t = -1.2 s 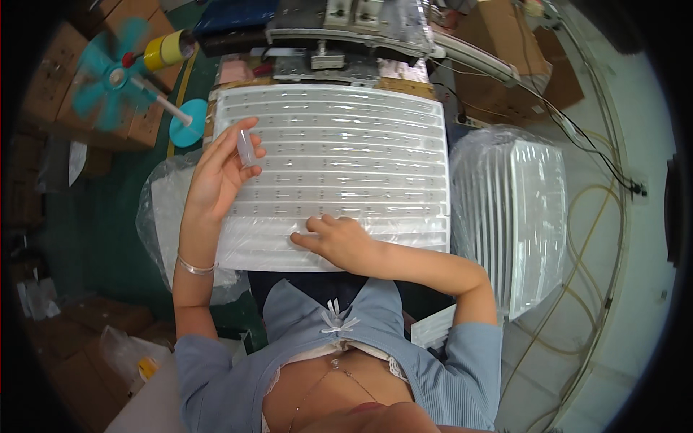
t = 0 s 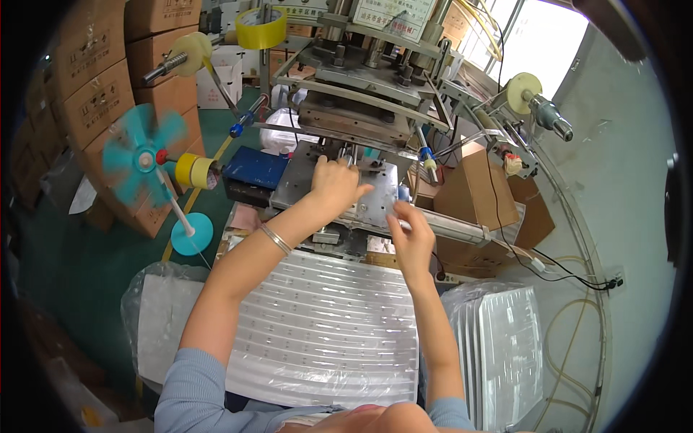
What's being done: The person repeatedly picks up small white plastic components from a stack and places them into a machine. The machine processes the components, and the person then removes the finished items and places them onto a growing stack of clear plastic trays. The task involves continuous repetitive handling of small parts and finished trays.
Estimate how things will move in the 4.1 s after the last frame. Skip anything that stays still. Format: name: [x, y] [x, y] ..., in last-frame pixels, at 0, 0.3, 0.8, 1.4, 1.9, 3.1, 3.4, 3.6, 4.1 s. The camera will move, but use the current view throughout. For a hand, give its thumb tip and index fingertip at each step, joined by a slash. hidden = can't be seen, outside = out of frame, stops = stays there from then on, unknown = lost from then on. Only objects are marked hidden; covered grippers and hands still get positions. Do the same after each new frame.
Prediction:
clear plastic tube: [398, 211] [369, 163] [340, 201] [340, 201] [340, 201] [229, 355] [242, 358] [242, 361] hidden
clear plastic tube: [346, 158] [265, 238] [217, 343] hidden hidden hidden hidden hidden hidden
clear plastic tube: hidden hidden [329, 390] [359, 359] [387, 267] hidden hidden hidden hidden
left hand: [360, 189]/[348, 172] [270, 247]/[271, 224] [219, 349]/[219, 337] [215, 348]/[213, 336] [290, 236]/[292, 212] [232, 365]/[235, 353] [240, 367]/[249, 351] [241, 362]/[244, 350] [269, 371]/[284, 354]
right hand: [386, 217]/[392, 206] [362, 171]/[364, 164] [333, 395]/[321, 383] [347, 358]/[346, 351] [385, 277]/[387, 260] [399, 300]/[405, 280] [401, 334]/[403, 321] [402, 347]/[404, 338] [410, 371]/[411, 363]

